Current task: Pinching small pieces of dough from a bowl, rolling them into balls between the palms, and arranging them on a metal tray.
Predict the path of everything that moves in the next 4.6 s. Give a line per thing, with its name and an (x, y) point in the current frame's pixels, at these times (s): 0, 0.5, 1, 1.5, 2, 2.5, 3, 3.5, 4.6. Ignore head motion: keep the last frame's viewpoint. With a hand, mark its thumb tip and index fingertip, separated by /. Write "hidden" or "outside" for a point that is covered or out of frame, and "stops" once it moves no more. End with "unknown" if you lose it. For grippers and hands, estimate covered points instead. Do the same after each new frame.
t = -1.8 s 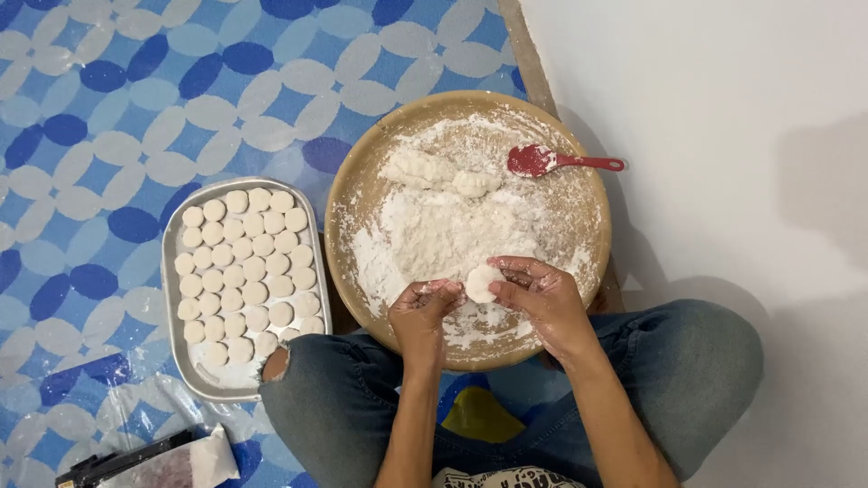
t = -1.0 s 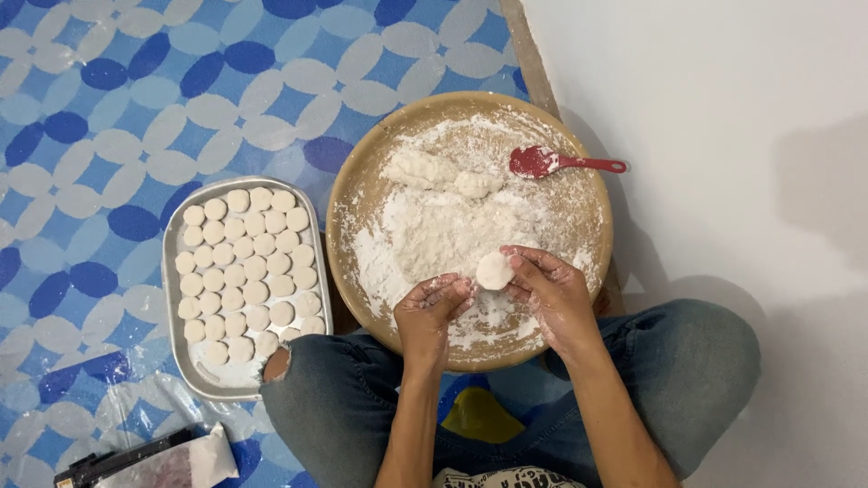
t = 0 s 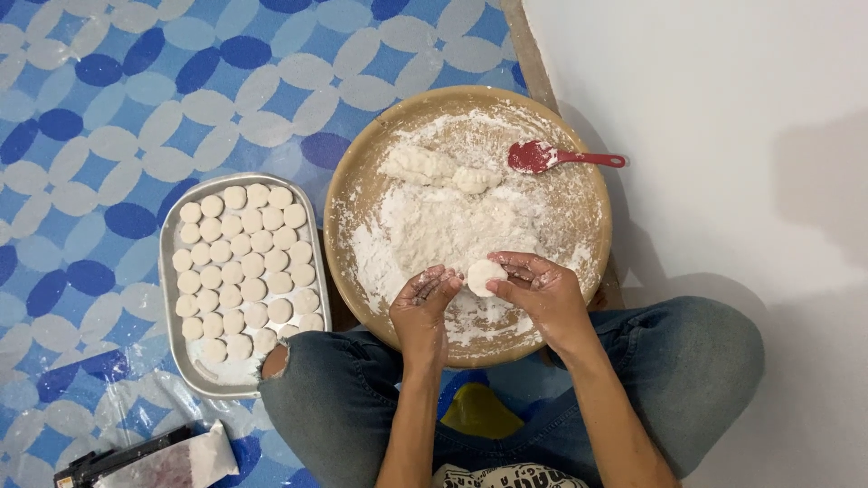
flat white dough disc: (486, 278) (477, 281) (476, 287) (475, 284) (470, 294) (477, 300) (481, 306) (481, 303) (468, 301)
left hand: (461, 284)/(439, 271) (447, 270)/(453, 259) (469, 281)/(463, 269) (472, 283)/(468, 277) (461, 282)/(461, 274) (478, 297)/(475, 275) (466, 299)/(463, 274) (468, 295)/(465, 275) (469, 298)/(454, 258)
right hand: (490, 288)/(498, 257) (482, 289)/(485, 264) (483, 277)/(481, 264) (485, 278)/(480, 272) (466, 316)/(460, 269) (463, 332)/(457, 271) (463, 334)/(456, 281) (466, 330)/(453, 278) (467, 323)/(459, 280)

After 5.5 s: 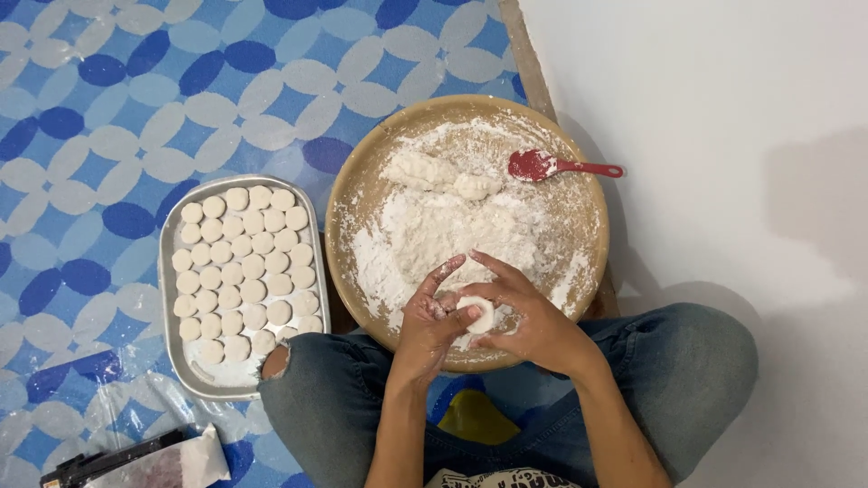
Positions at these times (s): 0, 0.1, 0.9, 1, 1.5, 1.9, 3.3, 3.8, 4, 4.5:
flat white dough disc: (476, 313) (480, 312) (478, 304) (476, 304) (470, 304) (472, 303) (464, 301) (469, 308) (468, 297) (465, 301)
left hand: (475, 310)/(458, 265) (479, 310)/(463, 262) (479, 308)/(459, 265) (479, 306)/(460, 264) (487, 317)/(461, 267) (482, 311)/(465, 266) (470, 299)/(463, 274) (459, 292)/(465, 289) (464, 298)/(455, 261) (474, 303)/(462, 262)
right hand: (470, 345)/(458, 289) (470, 336)/(460, 287) (468, 330)/(460, 276) (468, 330)/(461, 282) (469, 331)/(459, 283) (474, 321)/(463, 284) (469, 328)/(461, 284) stops

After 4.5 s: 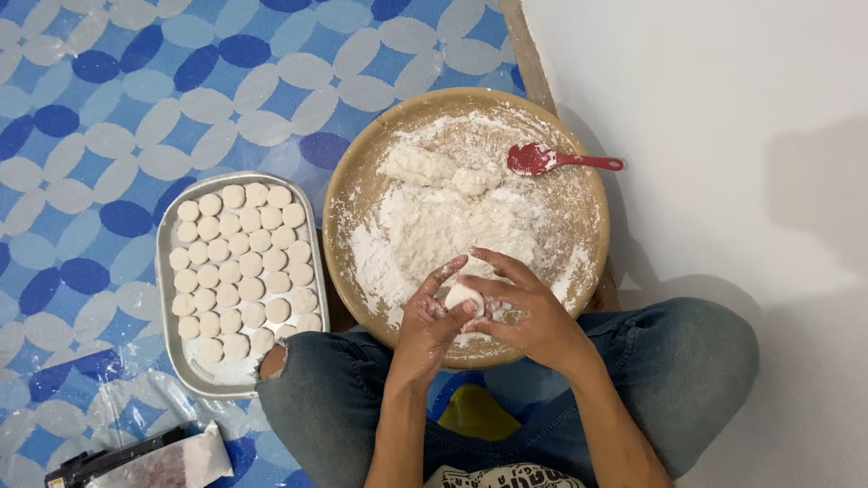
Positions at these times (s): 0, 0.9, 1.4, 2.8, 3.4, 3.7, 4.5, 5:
flat white dough disc: (464, 300) (470, 320) (275, 317) (159, 344) (187, 387) stops
left hand: (473, 301)/(461, 260) (468, 325)/(447, 269) (264, 321)/(234, 265) (156, 349)/(151, 336) (140, 322)/(143, 314) (190, 250)/(188, 247) (415, 221)/(430, 210) (441, 233)/(441, 193)
right hand: (469, 325)/(459, 282) (450, 351)/(441, 300) (299, 310)/(277, 277) (217, 325)/(226, 319) (381, 227)/(378, 218) (469, 194)/(468, 184) (485, 219)/(482, 195) (469, 212)/(463, 193)

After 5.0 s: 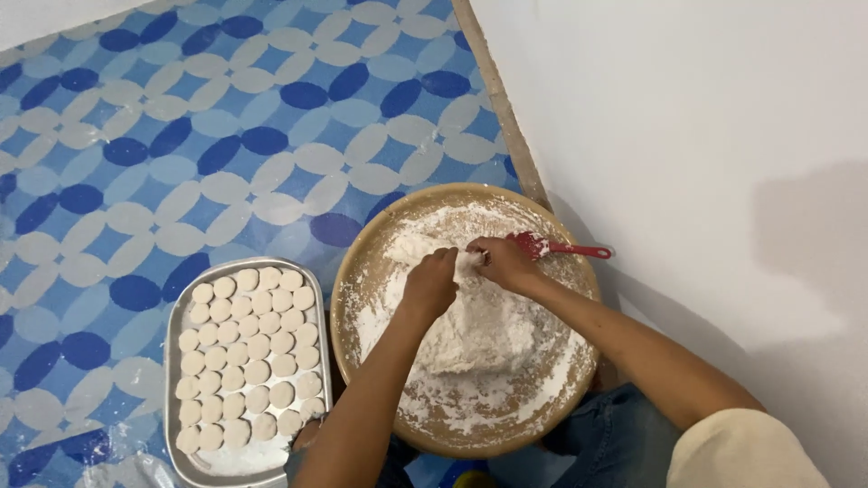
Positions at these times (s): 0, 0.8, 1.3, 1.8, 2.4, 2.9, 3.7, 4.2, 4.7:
small white dough ball: (468, 262) (468, 253) (475, 256) (502, 222) (471, 255) (482, 301) hidden hidden hidden
left hand: (452, 288)/(452, 251) (465, 270)/(457, 242) (466, 271)/(466, 245) (463, 280)/(460, 252) (448, 214)/(471, 245) (407, 249)/(490, 237) (395, 272)/(482, 258) (446, 290)/(456, 253) (374, 279)/(458, 241)
right hand: (476, 271)/(470, 254) (474, 261)/(475, 243) (475, 269)/(467, 260) (494, 230)/(497, 213) (451, 272)/(475, 202) (473, 256)/(457, 205) (459, 286)/(465, 208) (428, 384)/(413, 266) (393, 425)/(368, 324)

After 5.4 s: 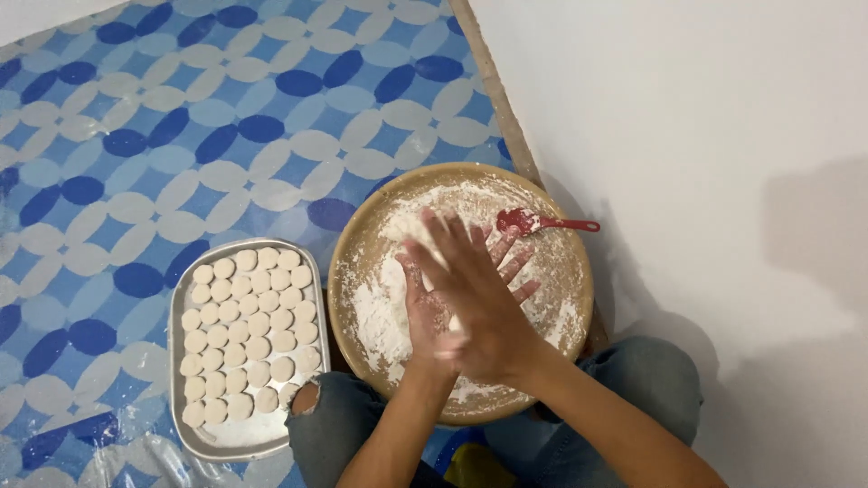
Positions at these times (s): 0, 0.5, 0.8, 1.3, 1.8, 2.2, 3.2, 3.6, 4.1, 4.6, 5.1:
small white dough ball: (456, 324) hidden hidden hidden (442, 268) (459, 278) (452, 302) (433, 294) (420, 325) (447, 290) (437, 322)
left hand: (407, 273)/(438, 249) (427, 255)/(478, 233) (386, 280)/(475, 257) (438, 276)/(476, 249) (412, 258)/(448, 255) (443, 267)/(459, 256) (500, 317)/(504, 305) (376, 256)/(445, 240) (338, 270)/(414, 222) (444, 284)/(442, 233) (376, 267)/(449, 232)
right hand: (435, 345)/(410, 243) (401, 427)/(365, 306) (448, 268)/(446, 192) (470, 275)/(475, 198) (615, 210)/(517, 187) (588, 200)/(513, 208) (573, 219)/(490, 224) (450, 315)/(439, 252) (426, 395)/(406, 332) (458, 327)/(453, 281) (466, 352)/(429, 312)

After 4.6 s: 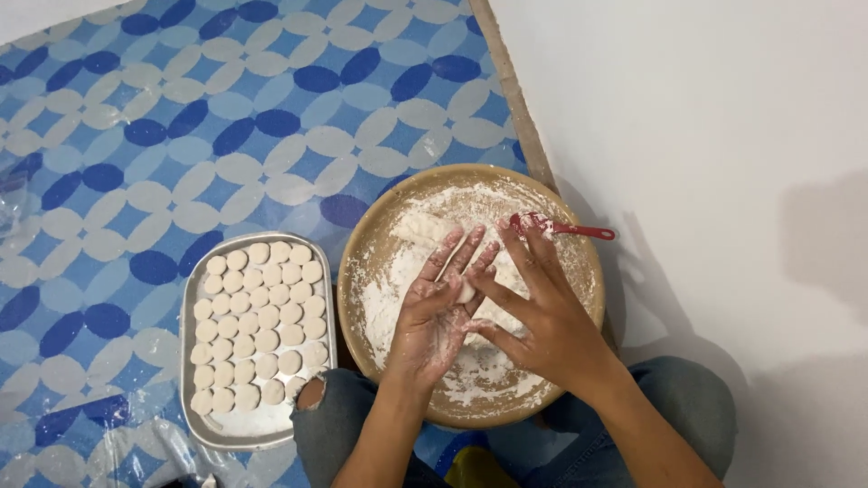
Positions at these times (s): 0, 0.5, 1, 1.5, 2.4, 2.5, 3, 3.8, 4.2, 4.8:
small white dough ball: (462, 289) (450, 321) hidden hidden (452, 289) (446, 294) (458, 300) (459, 288) (449, 285) (442, 282)
left hand: (460, 284)/(459, 231) (392, 262)/(467, 230) (372, 275)/(447, 241) (404, 282)/(482, 274) (425, 266)/(465, 276) (415, 264)/(464, 281) (432, 267)/(463, 260) (404, 270)/(467, 248) (377, 271)/(457, 240) (367, 279)/(443, 242)
right hand: (472, 326)/(468, 280) (480, 353)/(443, 311) (440, 333)/(434, 238) (462, 315)/(458, 226) (523, 260)/(491, 212) (516, 275)/(477, 232) (463, 327)/(447, 296) (470, 315)/(458, 275) (471, 319)/(459, 293) (467, 323)/(455, 292)

